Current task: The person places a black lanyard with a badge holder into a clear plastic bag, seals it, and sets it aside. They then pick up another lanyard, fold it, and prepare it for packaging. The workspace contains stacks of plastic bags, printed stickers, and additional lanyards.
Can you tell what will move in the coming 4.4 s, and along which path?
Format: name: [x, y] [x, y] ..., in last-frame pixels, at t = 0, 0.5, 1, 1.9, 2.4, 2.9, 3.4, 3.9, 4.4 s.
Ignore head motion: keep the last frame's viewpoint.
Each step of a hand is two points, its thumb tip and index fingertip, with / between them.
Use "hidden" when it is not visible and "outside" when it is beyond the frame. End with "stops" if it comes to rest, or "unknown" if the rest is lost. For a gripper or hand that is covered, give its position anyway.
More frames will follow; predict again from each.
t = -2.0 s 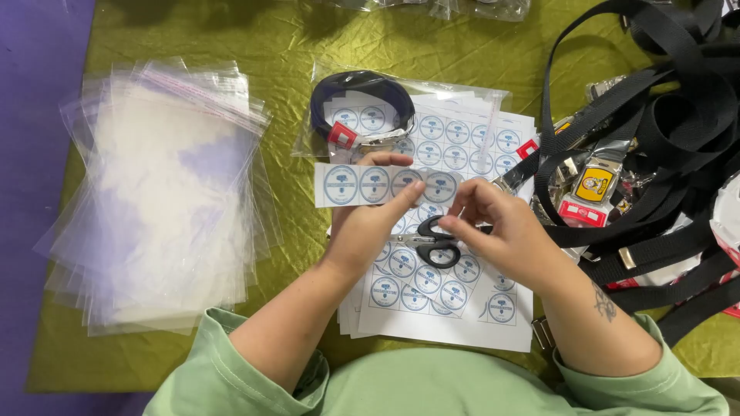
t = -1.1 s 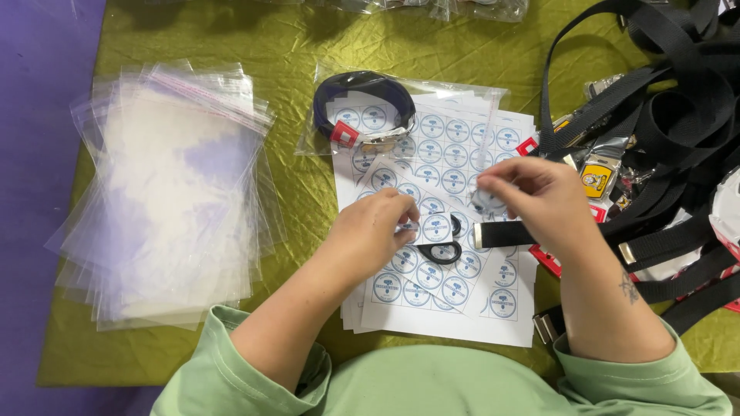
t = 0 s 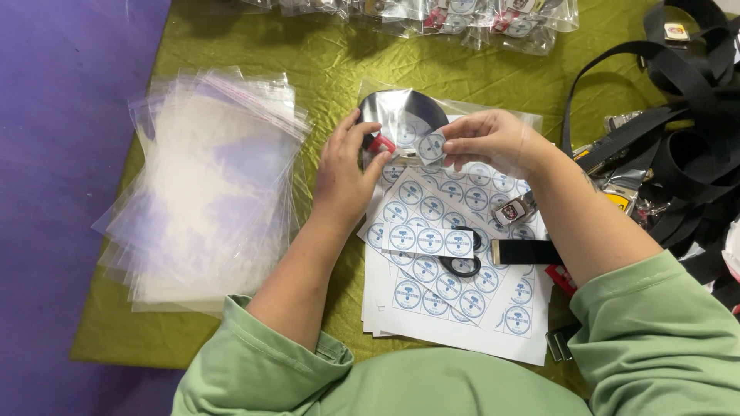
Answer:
clear bag with coiled black lanyard: [416, 127] [417, 128] [414, 127] [417, 129] [418, 129] [417, 129] [418, 129] [423, 133] [428, 145]
single round blue sticker: [431, 148] [421, 149] [403, 147] [399, 149] [392, 152] [392, 152] hidden hidden hidden
left hand: [389, 155]/[378, 130] [398, 162]/[386, 128] [398, 167]/[387, 132] [408, 170]/[398, 130] [406, 169]/[401, 128] [407, 170]/[403, 125] [411, 171]/[409, 127] [414, 166]/[400, 121] [398, 140]/[387, 110]
right hand: [447, 150]/[439, 137] [443, 150]/[434, 139] [425, 148]/[424, 140] [430, 152]/[417, 154] [430, 156]/[405, 144] [425, 157]/[401, 144] [419, 165]/[396, 155] [491, 165]/[474, 165] [579, 207]/[567, 192]

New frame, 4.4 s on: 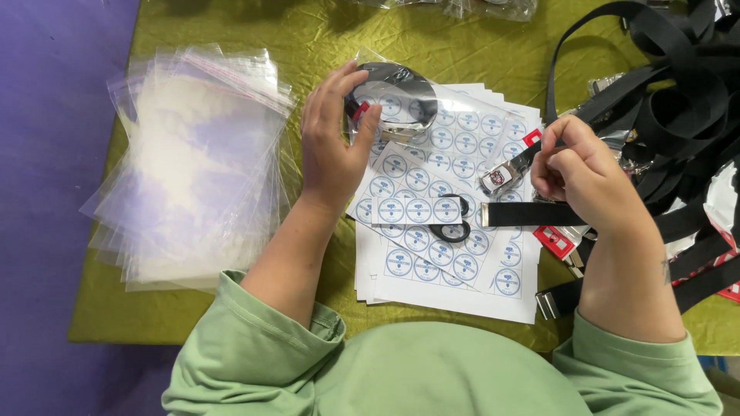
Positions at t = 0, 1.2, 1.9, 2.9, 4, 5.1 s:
clear bag with coiled black lanyard: [407, 109] [425, 112] [441, 74] [437, 131] [433, 139] [418, 156]
left hand: [378, 107]/[366, 77] [367, 117]/[347, 91] [372, 123]/[360, 96] [369, 104]/[377, 104] [367, 107]/[370, 117] [368, 125]/[360, 152]
right hand: [561, 167]/[549, 153] [476, 126]/[470, 142] [517, 73]/[516, 77] [525, 118]/[517, 119] [513, 120]/[503, 120] [496, 147]/[491, 121]

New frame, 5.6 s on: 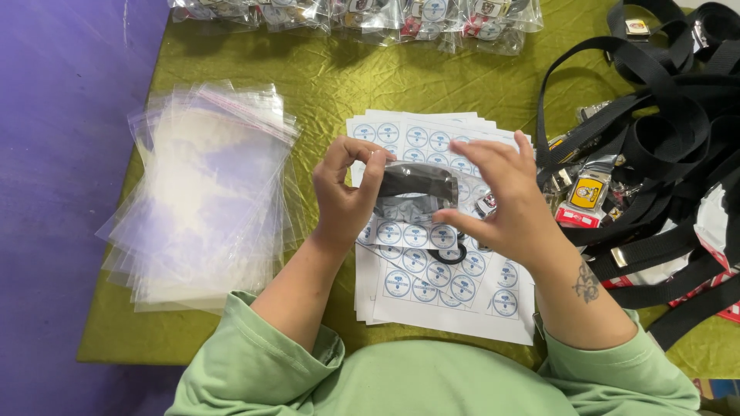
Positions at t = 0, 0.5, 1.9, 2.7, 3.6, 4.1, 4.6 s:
clear bag with coiled black lanyard: [414, 185] [443, 136] [418, 161] [429, 149] outside outside [575, 2]
single round blue sticker: hidden hidden hidden hidden hidden outside [560, 38]
left hand: [380, 153]/[372, 171] [397, 152]/[384, 126] [372, 136]/[394, 144] [398, 145]/[397, 144] [400, 159]/[400, 138] [393, 153]/[396, 137] [394, 161]/[398, 145]
right hand: [432, 213]/[451, 145] [483, 148]/[474, 144] [457, 164]/[449, 158] [464, 153]/[458, 147] outside outside/[613, 3] [606, 19]/[608, 24]

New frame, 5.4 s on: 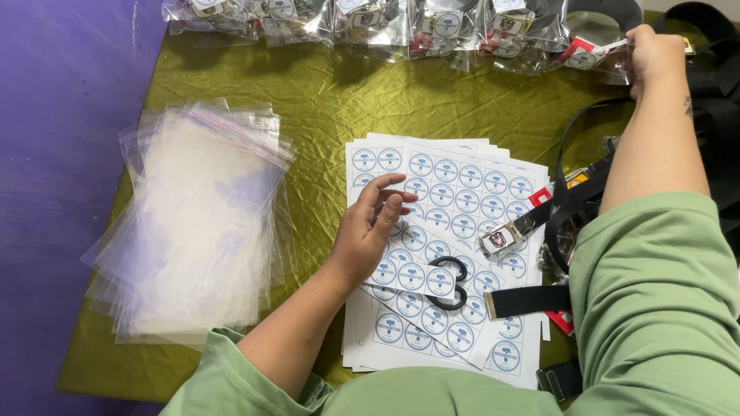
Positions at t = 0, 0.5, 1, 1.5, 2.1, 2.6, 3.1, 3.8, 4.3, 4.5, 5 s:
clear bag with coiled black lanyard: [598, 37] [597, 58] stops
black lanyard with white emblem buckle: [560, 164] [560, 164] [560, 164] [560, 164] [562, 168] [582, 168] [494, 198] [473, 214] [461, 227] stops
left hand: [396, 201]/[404, 181] [399, 197]/[405, 177] [402, 197]/[411, 175] [410, 197]/[417, 176] [414, 201]/[421, 180] [427, 214]/[430, 187] [434, 214]/[432, 208] [428, 206]/[426, 197] [417, 203]/[416, 200] [418, 204]/[417, 202] [414, 193]/[411, 193]
right hand: [633, 33]/[632, 43] outside/[696, 15] outside/[710, 132] [602, 187]/[584, 170] [561, 182]/[588, 160] [593, 168]/[615, 138] [507, 194]/[508, 189] [464, 217]/[463, 202] [447, 224]/[447, 217] [445, 225]/[446, 219] [450, 216]/[447, 218]

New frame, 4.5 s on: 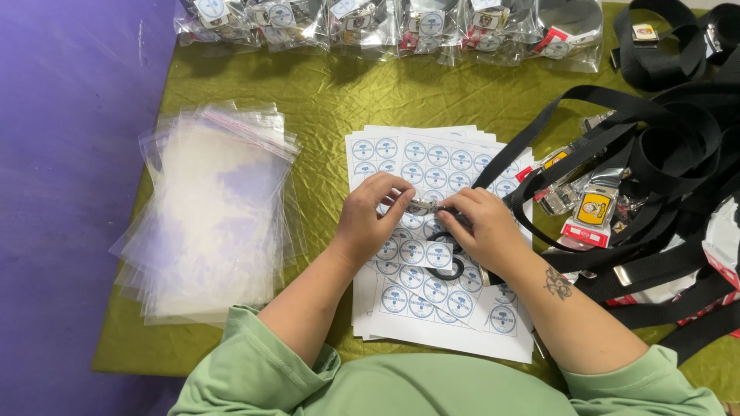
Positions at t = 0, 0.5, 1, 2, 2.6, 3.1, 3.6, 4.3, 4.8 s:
black lanyard with white emblem buckle: [451, 210] [451, 205] [450, 205] [445, 212] [444, 211] [446, 215] [459, 214] [464, 221] [474, 215]
left hand: [413, 193]/[412, 191] [409, 182]/[406, 183] [406, 182]/[401, 188] [394, 176]/[391, 182] [394, 175]/[392, 182] [399, 178]/[395, 186] [408, 187]/[406, 193] [421, 196]/[423, 190] [409, 187]/[410, 186]
right hand: [440, 212]/[441, 207] [444, 203]/[441, 205] [480, 192]/[469, 169] [489, 221]/[492, 195] [482, 218]/[488, 193] [483, 213]/[481, 198] [483, 214]/[485, 199] [455, 222]/[455, 212] [464, 214]/[463, 208]

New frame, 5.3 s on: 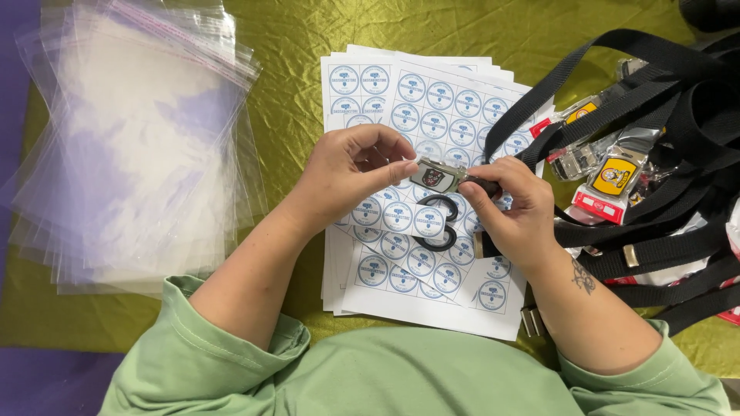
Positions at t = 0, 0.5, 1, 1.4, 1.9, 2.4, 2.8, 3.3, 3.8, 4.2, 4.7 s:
black lanyard with white emblem buckle: [476, 184] [476, 184] [498, 155] [501, 154] [496, 159] [482, 192] [480, 192] [481, 193] [480, 193] [474, 190] [476, 189]
left hand: [415, 167]/[415, 156] [415, 166]/[421, 150] [392, 234]/[375, 115] [394, 236]/[371, 114] [420, 221]/[407, 100] [421, 164]/[424, 158] [417, 165]/[428, 152] [414, 170]/[429, 157] [422, 164]/[427, 161] [409, 154]/[421, 143] [411, 151]/[422, 151]
right hand: [464, 181]/[464, 173] [464, 181]/[465, 175] [495, 156]/[488, 156] [499, 156]/[492, 156] [497, 166]/[495, 161] [467, 188]/[467, 181] [466, 187]/[465, 180] [464, 188]/[462, 180] [467, 188]/[465, 181] [455, 201]/[472, 169] [461, 192]/[467, 172]

